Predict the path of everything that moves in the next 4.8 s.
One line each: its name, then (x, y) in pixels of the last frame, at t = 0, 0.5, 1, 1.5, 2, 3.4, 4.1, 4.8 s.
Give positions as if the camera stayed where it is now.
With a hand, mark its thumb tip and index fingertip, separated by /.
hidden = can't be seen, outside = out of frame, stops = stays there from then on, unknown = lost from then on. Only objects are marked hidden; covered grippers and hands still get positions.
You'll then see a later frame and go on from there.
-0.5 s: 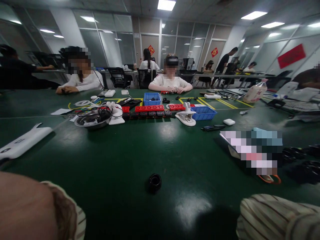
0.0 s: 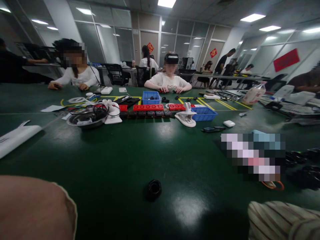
black round plastic part: (153, 189) (153, 189) (144, 189) (151, 191) (139, 192) (148, 194) (143, 197) (137, 200)

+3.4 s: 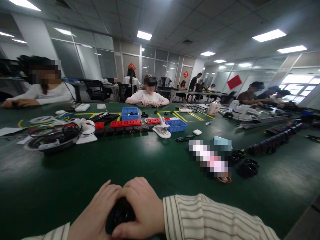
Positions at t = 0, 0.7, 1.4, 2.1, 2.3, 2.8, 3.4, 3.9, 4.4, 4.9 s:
black round plastic part: (122, 215) (115, 219) (108, 224) (121, 224) (114, 226) (123, 221) (107, 228) (120, 226) (106, 228) (121, 225)
left hand: outside/(129, 200) outside/(135, 197) (118, 238)/(130, 221) (123, 238)/(132, 206) outside/(130, 216) outside/(134, 200) outside/(131, 222) outside/(134, 206) outside/(135, 195) outside/(132, 208)
right hand: outside/(116, 201) outside/(103, 231) outside/(112, 234) outside/(119, 213) outside/(113, 224) outside/(116, 207) outside/(108, 239) outside/(119, 212) outside/(108, 237) outside/(120, 212)

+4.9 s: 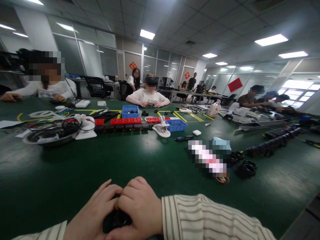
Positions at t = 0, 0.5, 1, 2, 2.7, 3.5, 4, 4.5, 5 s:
black round plastic part: (118, 221) (117, 223) (115, 225) (114, 225) (121, 228) (118, 227) (115, 226) (115, 226) (116, 220)
left hand: (120, 239)/(129, 204) outside/(135, 195) outside/(133, 203) outside/(132, 210) outside/(133, 190) outside/(134, 203) outside/(132, 198) (107, 237)/(127, 193) outside/(126, 208)
right hand: outside/(117, 208) outside/(103, 226) outside/(112, 215) outside/(111, 217) (108, 220)/(115, 203) (109, 234)/(102, 224) (98, 204)/(91, 201) (112, 196)/(100, 197) outside/(116, 205)

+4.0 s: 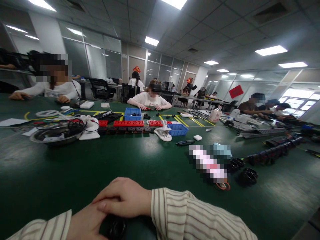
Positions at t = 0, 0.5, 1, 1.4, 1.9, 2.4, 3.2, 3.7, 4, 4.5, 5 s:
black round plastic part: (117, 228) (117, 228) (118, 222) (105, 226) (115, 230) (106, 226) (106, 227) (114, 232) (105, 226) (116, 229) (105, 226)
left hand: outside/(134, 201) (110, 238)/(129, 196) outside/(128, 210) outside/(129, 224) outside/(134, 206) outside/(130, 214) outside/(122, 226) outside/(132, 211) outside/(126, 221) outside/(131, 214) outside/(130, 213)
right hand: (102, 205)/(95, 201) (115, 198)/(104, 198) outside/(119, 207) outside/(108, 227) outside/(110, 218) outside outside outside/(114, 220) outside outside/(112, 213) outside

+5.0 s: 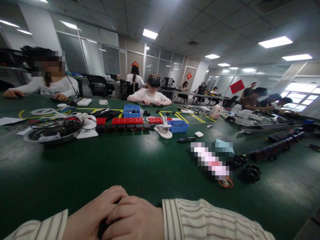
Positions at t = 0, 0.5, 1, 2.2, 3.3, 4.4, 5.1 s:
black round plastic part: (103, 229) (114, 232) hidden (113, 234) (103, 231) hidden (104, 228)
left hand: outside/(130, 214) outside/(130, 214) outside/(132, 209) outside/(137, 210) outside/(133, 218) outside/(135, 204) outside/(130, 218)
right hand: outside outside/(114, 217) outside outside/(112, 222) outside/(105, 239) outside outside

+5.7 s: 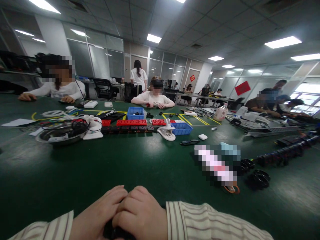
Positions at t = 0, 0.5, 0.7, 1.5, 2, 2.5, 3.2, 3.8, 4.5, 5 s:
black round plastic part: (117, 233) (108, 231) (122, 227) (121, 228) (109, 226) (120, 224) (114, 225) (109, 226) (118, 228) hidden
left hand: outside/(132, 226) outside/(139, 206) outside/(138, 208) outside/(140, 204) outside/(130, 226) outside/(132, 201) outside/(133, 212) outside/(135, 221) unknown
right hand: outside/(114, 222) outside/(107, 234) outside/(118, 210) outside/(108, 215) outside/(111, 227) outside/(116, 210) outside/(105, 223) outside/(111, 226) outside/(115, 221) outside/(110, 229)

